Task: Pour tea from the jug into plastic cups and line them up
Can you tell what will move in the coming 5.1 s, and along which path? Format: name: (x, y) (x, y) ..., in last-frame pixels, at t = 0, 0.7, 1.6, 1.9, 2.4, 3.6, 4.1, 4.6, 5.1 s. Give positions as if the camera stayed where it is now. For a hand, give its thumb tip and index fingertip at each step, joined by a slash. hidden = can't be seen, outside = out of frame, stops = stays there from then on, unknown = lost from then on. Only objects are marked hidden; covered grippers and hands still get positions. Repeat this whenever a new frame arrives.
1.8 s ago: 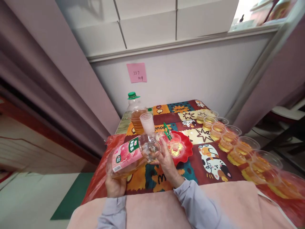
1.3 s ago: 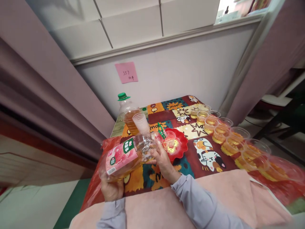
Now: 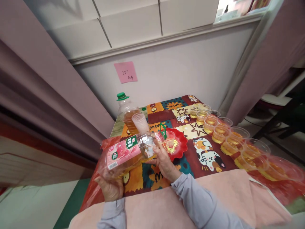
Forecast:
left hand: (95, 177)/(108, 163) (97, 176)/(108, 163) (98, 176)/(110, 162) (97, 177)/(109, 160) (98, 177)/(108, 158) (98, 176)/(109, 157) (98, 176)/(109, 156) (98, 177)/(110, 157) (100, 175)/(114, 154)
right hand: (152, 146)/(151, 138) (154, 145)/(151, 140) (154, 144)/(151, 142) (154, 143)/(151, 141) (154, 144)/(152, 141) (155, 143)/(151, 141) (155, 143)/(151, 141) (155, 143)/(151, 140) (146, 154)/(153, 135)

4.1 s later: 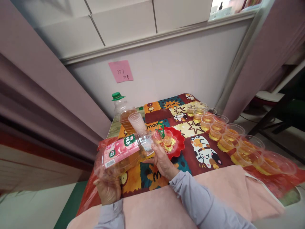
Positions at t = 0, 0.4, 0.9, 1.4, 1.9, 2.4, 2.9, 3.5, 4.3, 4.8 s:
clear tea jug with pink label: (128, 151) (128, 150) (129, 153) (130, 149) (126, 146) (122, 149) (121, 151) (123, 151) (124, 146) (126, 146)
clear plastic cup: (168, 140) (168, 140) (168, 140) (168, 140) (168, 140) (166, 141) (171, 114) (180, 112) hidden hidden
left hand: (93, 179)/(105, 157) (93, 180)/(106, 158) (95, 178)/(111, 155) (110, 169)/(112, 159) (128, 166)/(109, 159) (127, 164)/(107, 158) (126, 164)/(107, 159) (126, 164)/(107, 159) (127, 165)/(108, 161) (128, 165)/(110, 160)
right hand: (151, 143)/(148, 141) (151, 143)/(148, 140) (143, 154)/(150, 134) (131, 159)/(145, 132) (149, 141)/(153, 123) (162, 142)/(163, 130) (170, 116)/(169, 103) (180, 112)/(181, 103) (139, 124)/(136, 122) (138, 121)/(139, 120)

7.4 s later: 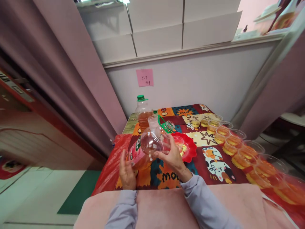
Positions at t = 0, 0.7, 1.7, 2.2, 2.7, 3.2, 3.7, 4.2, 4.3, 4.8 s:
clear tea jug with pink label: (150, 144) (148, 147) (141, 151) (142, 149) stops
left hand: (127, 161)/(124, 150) (125, 157)/(130, 149) (117, 157)/(120, 149) (117, 158)/(120, 147) stops
right hand: (153, 152)/(162, 134) (159, 152)/(167, 133) (157, 150)/(161, 138) (158, 149)/(161, 139) (161, 146)/(161, 139) (161, 147)/(161, 140) (162, 146)/(161, 140) stops

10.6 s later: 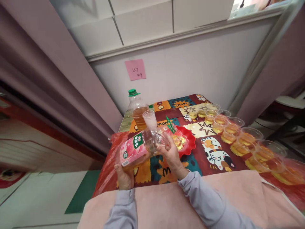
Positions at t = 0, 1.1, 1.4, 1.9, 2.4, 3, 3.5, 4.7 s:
clear tea jug with pink label: (142, 146) (134, 143) (140, 144) (139, 145) (139, 145) (139, 146) (140, 146) (142, 146)
clear plastic cup: (179, 140) (173, 138) (175, 138) (174, 136) (198, 114) (197, 114) (198, 114) (200, 116)
left hand: (115, 163)/(123, 146) (137, 158)/(121, 152) (139, 159)/(122, 150) (139, 158)/(121, 149) (139, 157)/(121, 149) (138, 158)/(121, 149) (139, 158)/(121, 149) (140, 160)/(122, 152)
right hand: (157, 145)/(163, 132) (164, 139)/(167, 125) (171, 140)/(172, 130) (172, 136)/(171, 125) (194, 116)/(197, 105) (192, 116)/(199, 109) (195, 117)/(199, 111) (151, 119)/(153, 122)

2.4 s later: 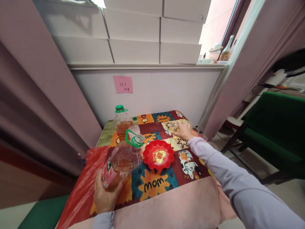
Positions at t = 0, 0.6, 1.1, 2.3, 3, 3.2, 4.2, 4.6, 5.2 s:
clear tea jug with pink label: (122, 163) (122, 163) (123, 164) (125, 164) (125, 164) (127, 162) (132, 162) (134, 163) (130, 163)
clear plastic cup: hidden hidden hidden (138, 131) (136, 123) (154, 139) (162, 155) stops
left hand: (122, 176)/(101, 168) (121, 177)/(101, 169) (121, 177)/(101, 169) (122, 179)/(102, 172) (123, 179)/(102, 172) (124, 178)/(103, 171) (126, 180)/(107, 170) (95, 183)/(100, 171) (103, 176)/(109, 164)
right hand: (174, 132)/(176, 123) (173, 132)/(178, 126) (175, 133)/(178, 128) (137, 135)/(139, 138) (140, 124)/(140, 125) (157, 141)/(156, 143) (141, 173)/(146, 149) (144, 170)/(148, 150) (146, 169)/(150, 148)

